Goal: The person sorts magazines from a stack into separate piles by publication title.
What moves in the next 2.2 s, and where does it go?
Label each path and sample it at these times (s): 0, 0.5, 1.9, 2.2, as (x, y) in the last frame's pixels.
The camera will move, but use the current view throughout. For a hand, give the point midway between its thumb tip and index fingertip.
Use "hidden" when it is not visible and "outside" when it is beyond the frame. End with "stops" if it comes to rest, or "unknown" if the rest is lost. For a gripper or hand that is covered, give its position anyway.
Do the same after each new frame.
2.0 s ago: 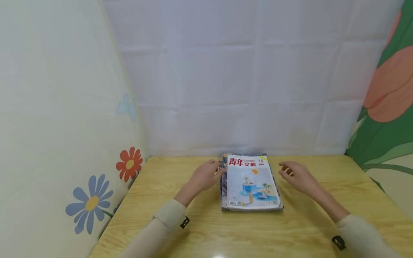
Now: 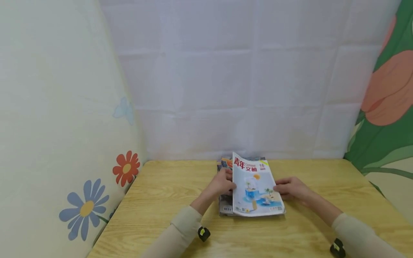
white magazine with red title: (256, 186) (256, 185) (219, 173) (206, 172)
left hand: (221, 178) (220, 178) (183, 169) (172, 168)
right hand: (259, 184) (261, 184) (225, 168) (214, 169)

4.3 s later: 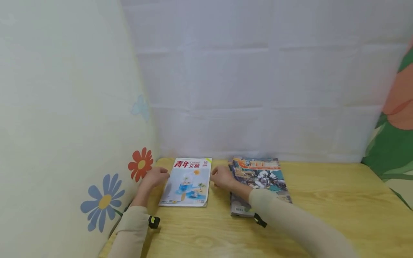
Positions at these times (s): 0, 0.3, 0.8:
left hand: (156, 173) (165, 165) (185, 169)
right hand: (198, 176) (205, 172) (226, 174)

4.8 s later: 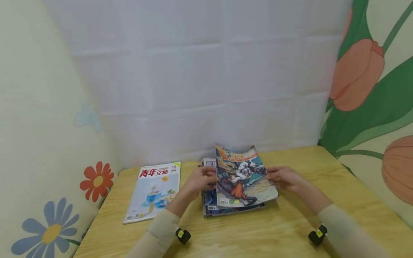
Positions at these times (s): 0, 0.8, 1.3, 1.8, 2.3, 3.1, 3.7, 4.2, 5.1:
comic magazine with orange title: (243, 177) (269, 171) (287, 172) (292, 173) (298, 181) stops
purple illustrated magazine: (223, 203) (223, 203) (223, 203) (223, 203) (223, 203) (223, 203) (223, 203) (233, 192) (236, 190)
left hand: (205, 172) (230, 170) (246, 169) (251, 174) (246, 166) (223, 174) (198, 178) (191, 181) (197, 181)
right hand: (251, 173) (277, 165) (290, 165) (295, 168) (301, 167) (269, 164) (245, 171) (239, 179) (240, 181)

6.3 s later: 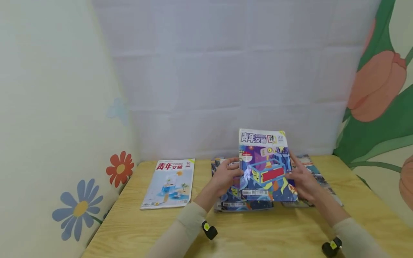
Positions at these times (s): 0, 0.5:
purple illustrated magazine: (266, 166) (283, 167)
left hand: (228, 164) (243, 165)
right hand: (272, 161) (292, 164)

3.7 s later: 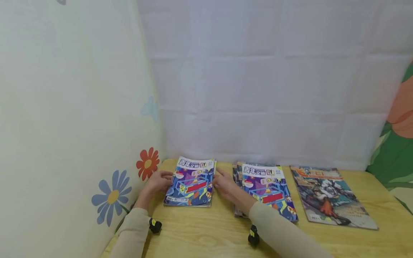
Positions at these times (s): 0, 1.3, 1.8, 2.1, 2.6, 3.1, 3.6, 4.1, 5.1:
purple illustrated magazine: (268, 191) (268, 191) (268, 191) (272, 194) (275, 194) (278, 193) (277, 189) (273, 184) (243, 173)
left hand: (161, 177) (222, 178) (230, 182) (230, 185) (236, 183) (238, 186) (236, 182) (233, 177) (206, 170)
right hand: (201, 175) (260, 178) (273, 187) (270, 192) (275, 191) (281, 191) (281, 187) (278, 183) (249, 176)

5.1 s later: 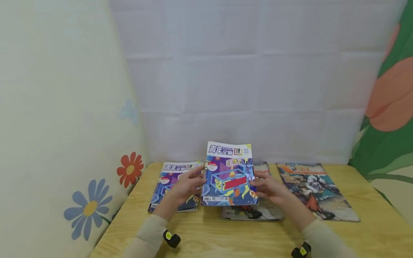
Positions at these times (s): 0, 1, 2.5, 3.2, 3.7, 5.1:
purple illustrated magazine: (230, 173) (188, 177) (177, 186) stops
comic magazine with orange title: (258, 201) (258, 201) (258, 201) (258, 201) (258, 201) (252, 189)
left hand: (193, 172) (155, 173) (146, 181) (174, 174) (200, 181) (212, 186)
right hand: (237, 176) (196, 178) (196, 186) (236, 181) (259, 182) (257, 194)

